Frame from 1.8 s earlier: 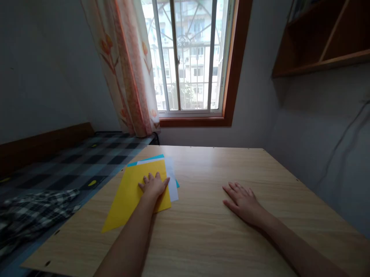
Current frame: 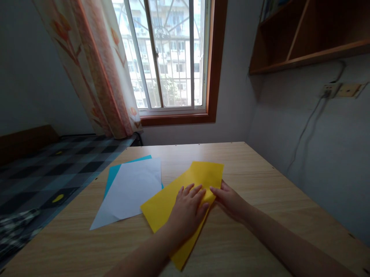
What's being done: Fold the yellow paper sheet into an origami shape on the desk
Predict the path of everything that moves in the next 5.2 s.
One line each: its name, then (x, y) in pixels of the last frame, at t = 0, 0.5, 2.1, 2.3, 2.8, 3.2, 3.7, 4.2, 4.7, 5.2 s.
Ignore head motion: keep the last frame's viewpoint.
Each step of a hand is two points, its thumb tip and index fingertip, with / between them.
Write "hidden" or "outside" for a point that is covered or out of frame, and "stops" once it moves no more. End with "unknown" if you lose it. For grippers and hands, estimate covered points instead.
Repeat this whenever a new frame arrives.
yellow paper sheet: (186, 202) (198, 197) (198, 198) (198, 194) (195, 204) (191, 209) (195, 204) (195, 207) (204, 214) (208, 237)
left hand: (208, 204)/(208, 192) (181, 179)/(176, 166) (178, 179)/(175, 172) (176, 178)/(174, 171) unknown
right hand: (210, 187)/(205, 177) (220, 180)/(216, 170) (216, 190)/(212, 171) (216, 189)/(210, 181) (220, 193)/(205, 183) (217, 200)/(199, 189) (220, 195)/(201, 183) (215, 204)/(203, 185) (213, 194)/(209, 197) (209, 189)/(204, 195)

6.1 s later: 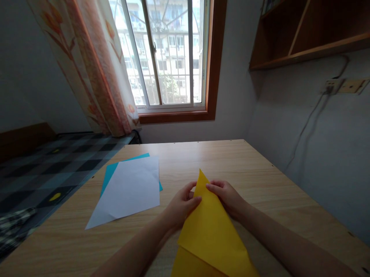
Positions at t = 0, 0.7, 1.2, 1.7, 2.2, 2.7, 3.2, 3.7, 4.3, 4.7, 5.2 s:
yellow paper sheet: (209, 237) (212, 239) (212, 241) (215, 251) (215, 250) (215, 251) (215, 251) (215, 252) (215, 252) (215, 252) (214, 255)
left hand: (206, 198)/(205, 185) (204, 194)/(205, 186) (204, 194)/(205, 188) (203, 191)/(199, 190) (203, 191)/(199, 191) (202, 191)/(199, 190) (202, 191)/(200, 190) (202, 191)/(200, 191) (202, 191)/(199, 191) (203, 191)/(199, 192) (202, 188)/(197, 194)
right hand: (207, 186)/(205, 189) (206, 186)/(208, 190) (206, 186)/(208, 191) (201, 195)/(206, 199) (201, 196)/(205, 199) (201, 196)/(206, 199) (201, 197)/(207, 199) (201, 196)/(207, 199) (201, 196)/(206, 200) (201, 197)/(206, 201) (200, 200)/(204, 204)

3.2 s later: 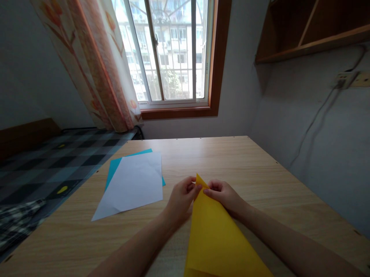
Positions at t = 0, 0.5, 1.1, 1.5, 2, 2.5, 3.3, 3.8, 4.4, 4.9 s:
left hand: (204, 186)/(203, 185) (205, 186)/(202, 186) (205, 186)/(202, 186) (205, 186)/(202, 187) (204, 184)/(199, 189) (205, 183)/(199, 189) (203, 184)/(199, 190) (202, 182)/(199, 189) (202, 181)/(199, 189) (199, 180)/(200, 186)
right hand: (204, 192)/(209, 194) (203, 191)/(209, 194) (204, 191)/(208, 195) (204, 192)/(208, 196) (202, 195)/(207, 199) (202, 195)/(207, 198) (202, 190)/(205, 200) (202, 193)/(209, 202) stops

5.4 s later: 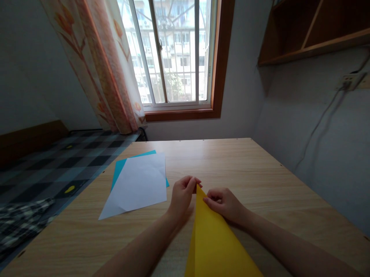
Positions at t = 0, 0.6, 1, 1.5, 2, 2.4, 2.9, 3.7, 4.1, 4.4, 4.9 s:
yellow paper sheet: (215, 248) (218, 239) (218, 234) (220, 232) (221, 230) (220, 228) (225, 224) (227, 221) stops
left hand: (198, 177)/(200, 184) (213, 190)/(213, 193) (214, 195)/(208, 202) (211, 196)/(203, 203) (211, 194)/(206, 204) (210, 192)/(208, 201) (209, 193)/(203, 202) (209, 194)/(206, 199) (208, 194)/(206, 199) (207, 195)/(208, 197) (207, 194)/(209, 196)
right hand: (205, 199)/(215, 207) (218, 178)/(219, 187) (221, 174)/(222, 183) (223, 172)/(221, 180) (225, 170)/(221, 174) (221, 175)/(217, 177) (225, 171)/(222, 173) (230, 168)/(227, 168) stops

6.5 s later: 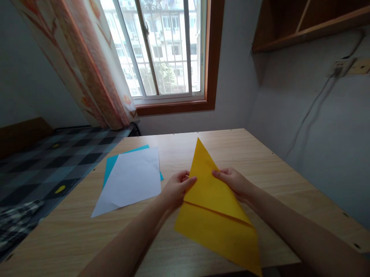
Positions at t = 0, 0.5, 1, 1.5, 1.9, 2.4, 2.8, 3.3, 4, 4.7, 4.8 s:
yellow paper sheet: (213, 208) (213, 221) (214, 223) (215, 226) (213, 231) (210, 235) (210, 238) (209, 239) (212, 216) (212, 203) (213, 198)
left hand: (201, 179)/(198, 178) (203, 182)/(202, 184) (205, 185)/(205, 187) (208, 188)/(207, 191) (208, 191)/(208, 195) (209, 197)/(207, 202) (209, 200)/(206, 204) (208, 203)/(204, 208) (199, 179)/(199, 180) (197, 176)/(197, 180) (199, 179)/(199, 181)
right hand: (213, 173)/(206, 178) (211, 174)/(205, 181) (211, 172)/(209, 181) (212, 170)/(210, 178) (213, 169)/(212, 175) (214, 169)/(213, 171) (215, 167)/(214, 170) (218, 162)/(217, 168) (211, 173)/(210, 180) (215, 168)/(212, 173) (218, 164)/(214, 168)

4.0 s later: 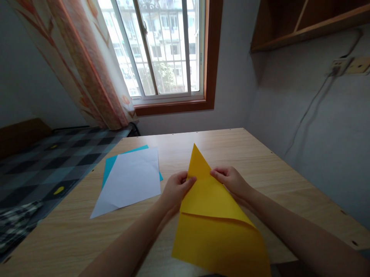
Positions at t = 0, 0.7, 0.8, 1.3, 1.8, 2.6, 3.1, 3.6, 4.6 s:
yellow paper sheet: (212, 215) (211, 203) (212, 197) (213, 192) (213, 193) (213, 192) (214, 191) (210, 186) (202, 179)
left hand: (198, 178)/(198, 180) (196, 176)/(197, 179) (198, 179)/(198, 180) (199, 179)/(196, 186) (198, 178)/(196, 186) (195, 175)/(193, 181) (195, 176)/(193, 182) (193, 173)/(191, 179) (187, 169)/(186, 171)
right hand: (210, 173)/(209, 180) (214, 167)/(211, 172) (217, 164)/(214, 167) (219, 161)/(217, 164) (220, 161)/(218, 165) (220, 160)/(218, 164) (220, 161)/(217, 164) (218, 163)/(215, 168) (216, 165)/(214, 174)

